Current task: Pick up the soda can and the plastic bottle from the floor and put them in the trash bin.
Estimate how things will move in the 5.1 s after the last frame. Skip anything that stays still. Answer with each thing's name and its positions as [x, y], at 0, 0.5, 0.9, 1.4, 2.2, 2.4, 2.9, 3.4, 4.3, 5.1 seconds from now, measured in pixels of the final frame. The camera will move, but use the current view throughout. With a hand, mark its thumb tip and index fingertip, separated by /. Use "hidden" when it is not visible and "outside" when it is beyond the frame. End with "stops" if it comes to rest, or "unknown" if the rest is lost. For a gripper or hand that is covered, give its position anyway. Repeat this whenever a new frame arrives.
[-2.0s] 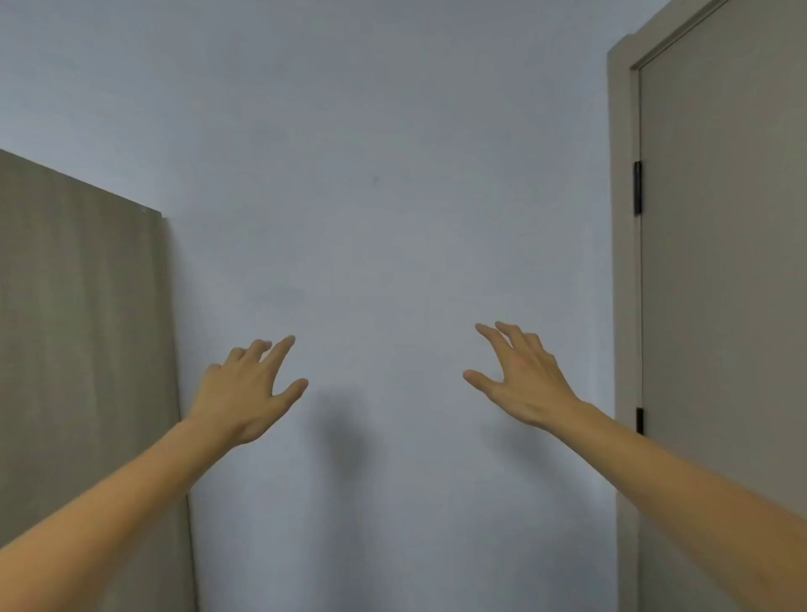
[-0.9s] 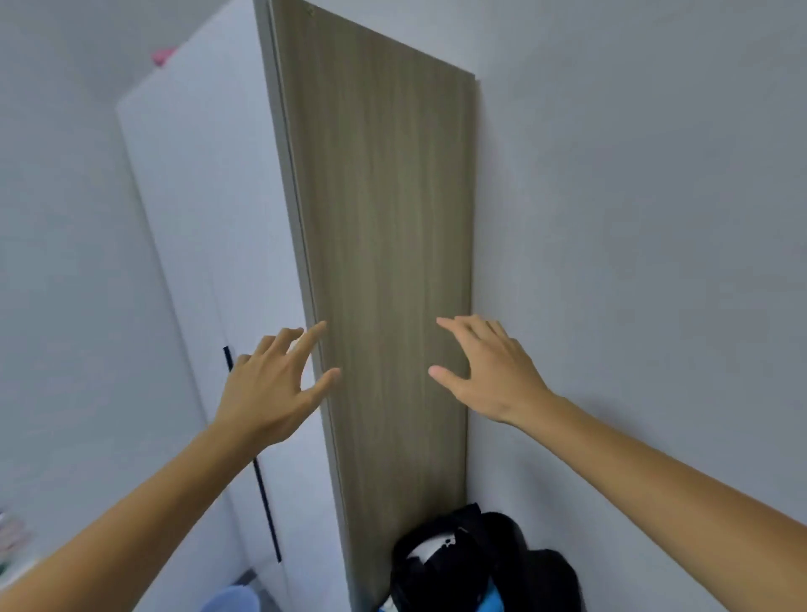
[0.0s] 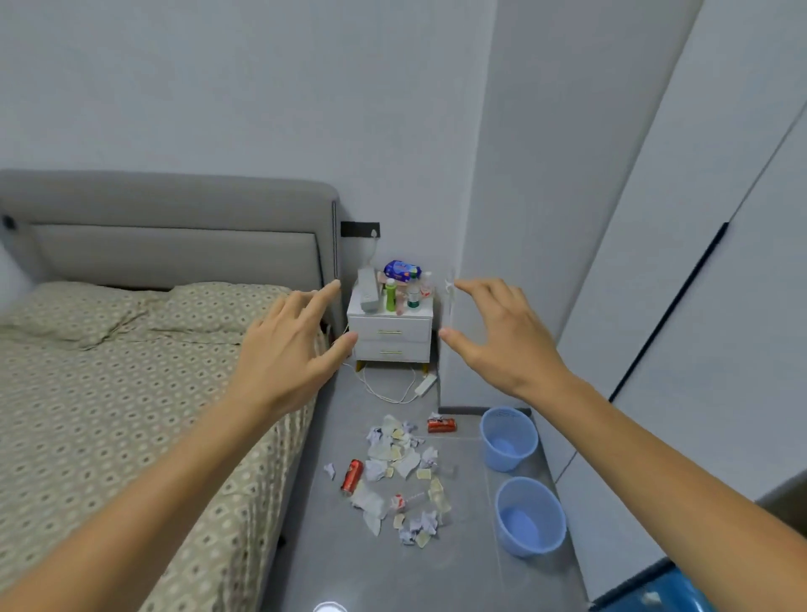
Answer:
red soda can: [441, 425] [441, 425] [441, 425] [441, 425] [441, 425] [441, 425] [441, 425] [443, 425] [445, 425] [490, 406]
clear plastic bottle: [409, 501] [409, 501] [409, 501] [409, 501] [409, 501] [409, 501] [409, 501] [409, 501] [410, 493] [488, 423]
left hand: [353, 330]/[336, 279] [317, 297]/[301, 261] [329, 248]/[313, 218] [340, 208]/[334, 191] [403, 215]/[412, 201] [429, 224]/[443, 213] [459, 279]/[479, 277] [439, 396]/[453, 393] [436, 433]/[449, 421] [478, 404]/[482, 397]
right hand: [444, 328]/[459, 282] [383, 295]/[393, 260] [383, 249]/[391, 224] [386, 216]/[396, 200] [424, 229]/[445, 222] [443, 250]/[466, 245] [460, 295]/[481, 302] [438, 407]/[453, 414] [405, 482]/[421, 491] [488, 410]/[510, 425]

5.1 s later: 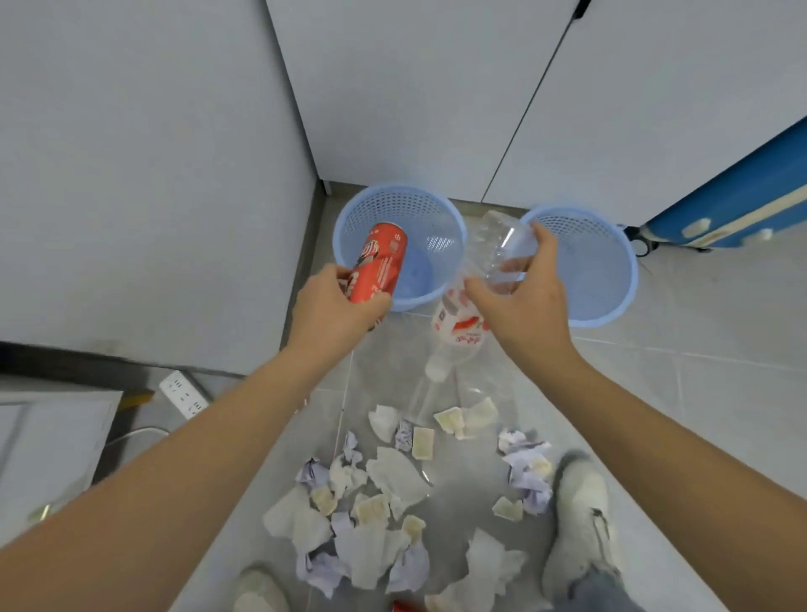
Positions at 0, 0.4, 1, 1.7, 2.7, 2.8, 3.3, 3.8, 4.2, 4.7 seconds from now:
clear plastic bottle: [474, 290] [442, 284] [411, 282] stops
red soda can: [406, 607] [406, 607] [406, 607] [406, 607] [412, 499] [397, 441] [393, 270] [391, 251] stops
clear plastic cup: [425, 399] [425, 399] [425, 399] [425, 399] [445, 387] [452, 357] [429, 249] [430, 259] stops
left hand: [386, 301]/[359, 279] [399, 276]/[369, 271] [372, 318]/[354, 302] [407, 562]/[401, 549] [434, 513]/[409, 485] [414, 444]/[389, 426] [421, 259]/[392, 266] [408, 267]/[392, 263] [441, 314]/[421, 309] [489, 411]/[455, 417]
right hand: [464, 277]/[527, 223] [423, 251]/[439, 249] [450, 278]/[451, 280] [451, 446]/[432, 417] [445, 412]/[459, 378] [447, 381]/[468, 351] [428, 249]/[450, 247] [451, 261]/[460, 256] [516, 310]/[511, 298] [552, 359]/[535, 339]

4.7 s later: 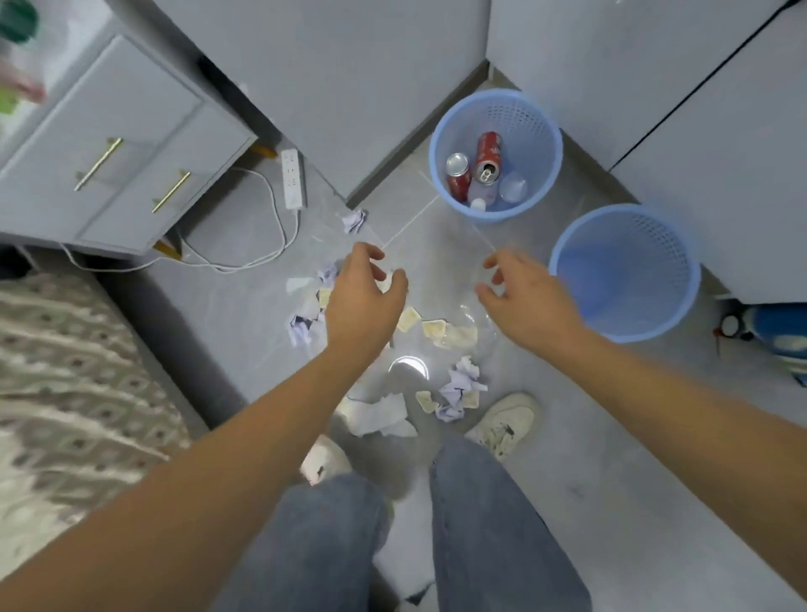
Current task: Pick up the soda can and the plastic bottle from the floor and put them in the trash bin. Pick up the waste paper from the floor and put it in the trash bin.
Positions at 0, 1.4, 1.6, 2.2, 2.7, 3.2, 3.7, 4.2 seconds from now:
crumpled lilac paper: [455, 394] [452, 396] [457, 393] [447, 405] [461, 392] [615, 286] [575, 291] hidden
crumpled white paper: [467, 368] [456, 371] [461, 370] [461, 381] [488, 360] [637, 276] [586, 286] [586, 286]
left hand: [402, 267]/[384, 257] [463, 409]/[437, 387] [463, 406]/[445, 387] [449, 412]/[438, 401] [469, 403]/[455, 384] [617, 301]/[608, 278] [582, 306]/[562, 297] [432, 412]/[412, 399]
right hand: [478, 281]/[486, 266] [477, 407]/[449, 383] [478, 391]/[458, 380] [473, 387]/[457, 378] [505, 367]/[492, 355] [650, 286]/[651, 268] [601, 300]/[596, 278] [487, 374]/[471, 341]

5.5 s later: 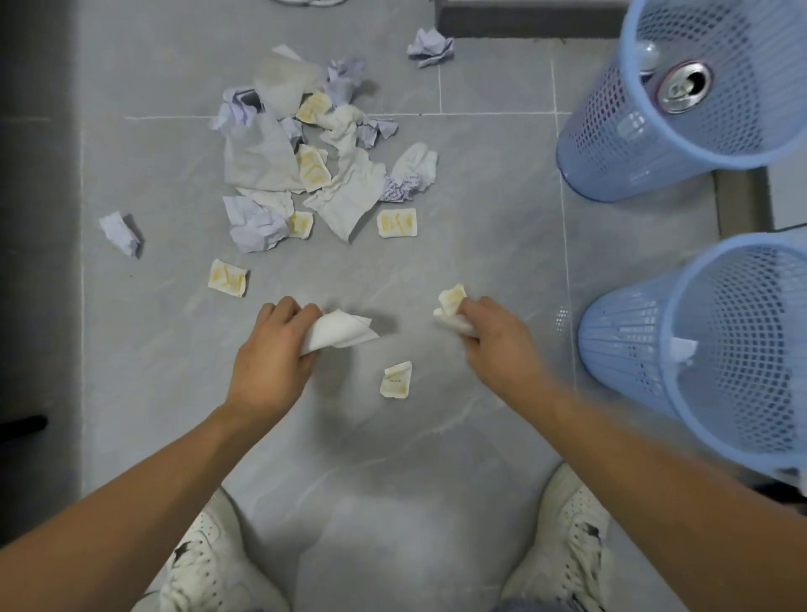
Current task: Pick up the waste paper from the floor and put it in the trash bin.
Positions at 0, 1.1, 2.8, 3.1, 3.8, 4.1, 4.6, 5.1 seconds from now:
long white tissue: [335, 331] outside hidden hidden hidden hidden hidden outside
clear plastic bag with yellow wrappers: [453, 309] outside hidden hidden hidden hidden hidden hidden
small crumpled paper scrap: [120, 233] [120, 233] [120, 233] [140, 230] [202, 221] [238, 216] outside hidden
yellow and white wrapper: [397, 223] [397, 223] [386, 228] [395, 233] [423, 253] [441, 265] outside outside
left hand: [319, 343]/[317, 324] [780, 366]/[788, 297] [142, 232]/[114, 225] unknown
right hand: [470, 337]/[461, 321] outside [399, 246]/[383, 221] unknown

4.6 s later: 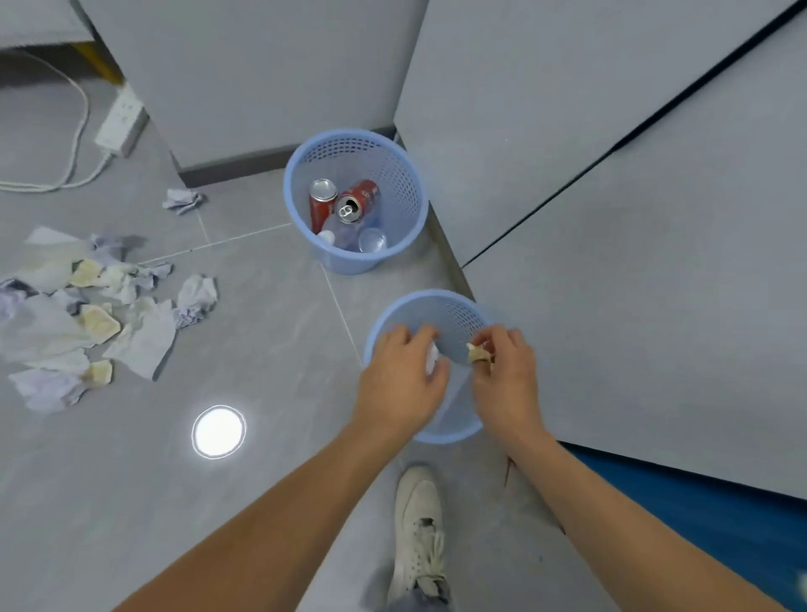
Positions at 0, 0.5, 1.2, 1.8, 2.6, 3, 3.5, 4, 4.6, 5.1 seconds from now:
yellow and white wrapper: [479, 355] [403, 327] hidden hidden hidden hidden hidden hidden hidden hidden
bunch of white tissue and lilac paper: [45, 347] [45, 347] [45, 347] [64, 352] [21, 317] [341, 299] [423, 318] [321, 297] hidden hidden
bunch of white tissues: [148, 336] [148, 336] [148, 336] [144, 336] [143, 305] [418, 335] [453, 347] [324, 323] hidden hidden
stack of yellow and white wrappers: [98, 323] [98, 323] [98, 323] [127, 332] [90, 320] [94, 336] stops
left hand: [446, 359]/[437, 338] [248, 390]/[238, 351] [45, 397]/[4, 335] [69, 377]/[81, 344] [44, 346]/[43, 317] [339, 322]/[352, 290] [443, 367]/[446, 327] [127, 296]/[133, 280] outside [67, 311]/[18, 271]
right hand: [484, 362]/[472, 346] [371, 386]/[356, 379] [111, 354]/[128, 292] [166, 351]/[158, 328] [195, 338]/[170, 313] [435, 363]/[434, 353] [450, 394]/[464, 361] [209, 307]/[202, 276] [135, 240]/[132, 209] [123, 226]/[137, 204]

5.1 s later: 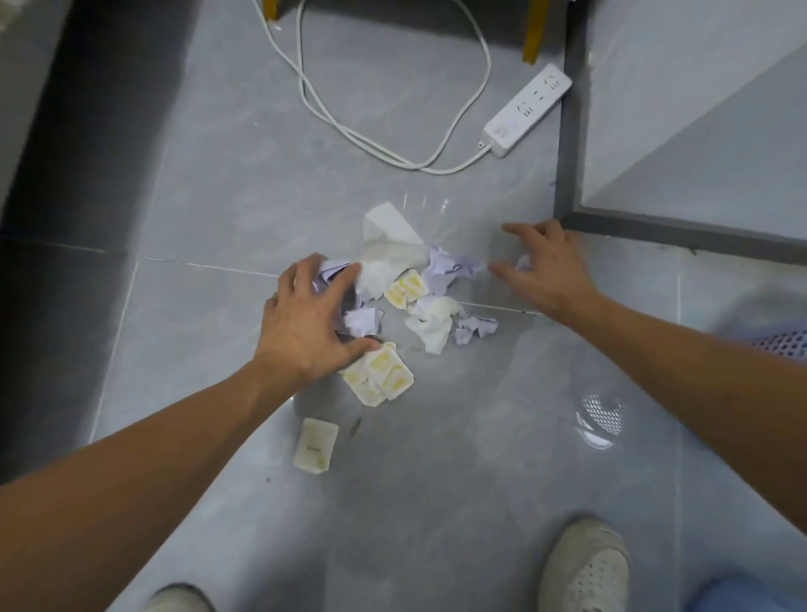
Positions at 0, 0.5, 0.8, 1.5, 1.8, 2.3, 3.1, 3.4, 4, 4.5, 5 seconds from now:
white tissue with crumpled lilac paper: [368, 262] [381, 250] [365, 273] [385, 357] outside outside outside outside hidden hidden hidden
wad of lilac and white paper: [439, 297] [426, 302] [446, 322] [648, 449] outside outside outside outside hidden hidden hidden
small lilac paper scrap: [474, 329] [474, 329] [474, 329] [474, 329] [474, 329] [474, 329] [474, 329] [474, 329] [474, 329] [483, 386] hidden
left hand: [381, 343]/[354, 264] [379, 327]/[373, 281] [344, 329]/[341, 317] [375, 448]/[377, 452] unknown
right hand: [492, 262]/[504, 230] [406, 327]/[416, 277] [443, 333]/[445, 316] [672, 461]/[689, 456] outside outside outside outside [455, 456]/[461, 391] [484, 424]/[476, 410] [408, 337]/[370, 310]

